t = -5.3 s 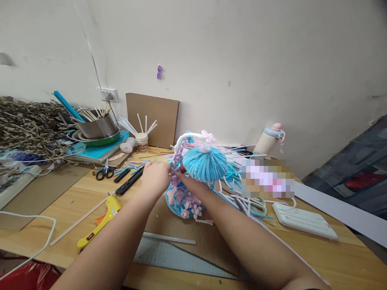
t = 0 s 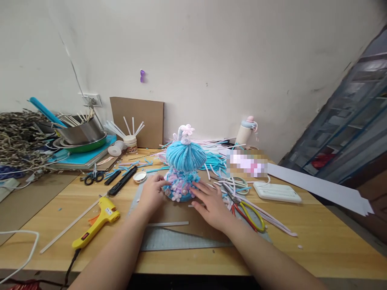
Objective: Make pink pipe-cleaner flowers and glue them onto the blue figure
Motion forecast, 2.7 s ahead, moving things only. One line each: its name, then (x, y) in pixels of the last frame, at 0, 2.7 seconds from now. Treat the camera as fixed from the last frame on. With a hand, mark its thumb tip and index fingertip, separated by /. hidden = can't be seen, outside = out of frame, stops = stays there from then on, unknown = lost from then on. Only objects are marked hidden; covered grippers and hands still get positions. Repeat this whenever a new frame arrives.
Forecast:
right hand: (194, 202)/(188, 190) (206, 171)/(198, 175)

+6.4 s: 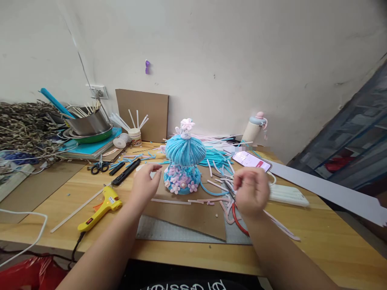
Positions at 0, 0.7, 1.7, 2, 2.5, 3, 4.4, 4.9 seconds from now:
pale pink pipe-cleaner piece: (204, 201) (199, 201) (208, 175) (233, 157) (241, 168) (231, 170) (224, 181) (219, 178)
left hand: (160, 172)/(162, 169) (156, 177)/(160, 175) (156, 178)/(160, 176) (153, 175)/(157, 173) (153, 175)/(157, 173) (154, 173)/(156, 166) (155, 170)/(147, 179) (150, 175)/(150, 189)
right hand: (250, 175)/(238, 178) (199, 192)/(193, 187) (207, 189)/(206, 190) (225, 170)/(227, 171) (234, 166)/(236, 167) (229, 173)/(232, 176) (222, 176)/(222, 177) (216, 179)/(215, 184)

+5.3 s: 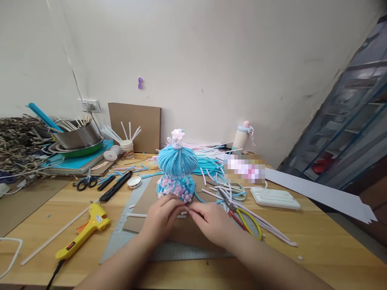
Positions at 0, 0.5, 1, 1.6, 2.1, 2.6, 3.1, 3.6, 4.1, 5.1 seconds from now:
pale pink pipe-cleaner piece: (186, 209) (193, 208) (201, 213) (201, 202) (194, 213) (193, 206) (190, 211) (192, 213) (192, 214) (189, 212)
left hand: (181, 208)/(185, 206) (194, 212)/(192, 220) (186, 224)/(182, 232) (189, 210)/(184, 216) (195, 214)/(191, 220) (191, 206)/(190, 212) (190, 208)/(191, 216) (194, 214)/(190, 218) (193, 218)/(190, 221) (188, 205)/(192, 211)
right hand: (192, 211)/(192, 220) (205, 213)/(200, 217) (216, 206)/(210, 197) (227, 180)/(222, 180) (201, 210)/(195, 213) (200, 208)/(193, 204) (199, 211)/(195, 214) (198, 215)/(196, 218) stops

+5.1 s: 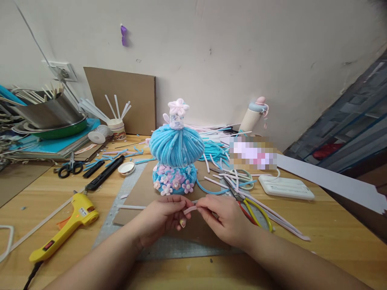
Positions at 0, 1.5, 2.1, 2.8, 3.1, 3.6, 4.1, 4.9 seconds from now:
pale pink pipe-cleaner piece: (190, 209) (206, 210) (194, 208) (202, 200) (203, 200) (219, 215) (231, 184) (206, 179)
left hand: (190, 201)/(194, 208) (196, 207)/(195, 258) (195, 208)/(190, 216) (191, 209)/(183, 214) (192, 210)/(186, 215) (201, 226)/(203, 233) (173, 226)/(169, 229) (161, 234)/(163, 235)
right hand: (202, 209)/(198, 215) (198, 216)/(192, 211) (200, 211)/(195, 209) (232, 175)/(225, 178) (219, 197)/(212, 188) (237, 204)/(233, 210) (241, 182)/(237, 186) (211, 178)/(211, 184)

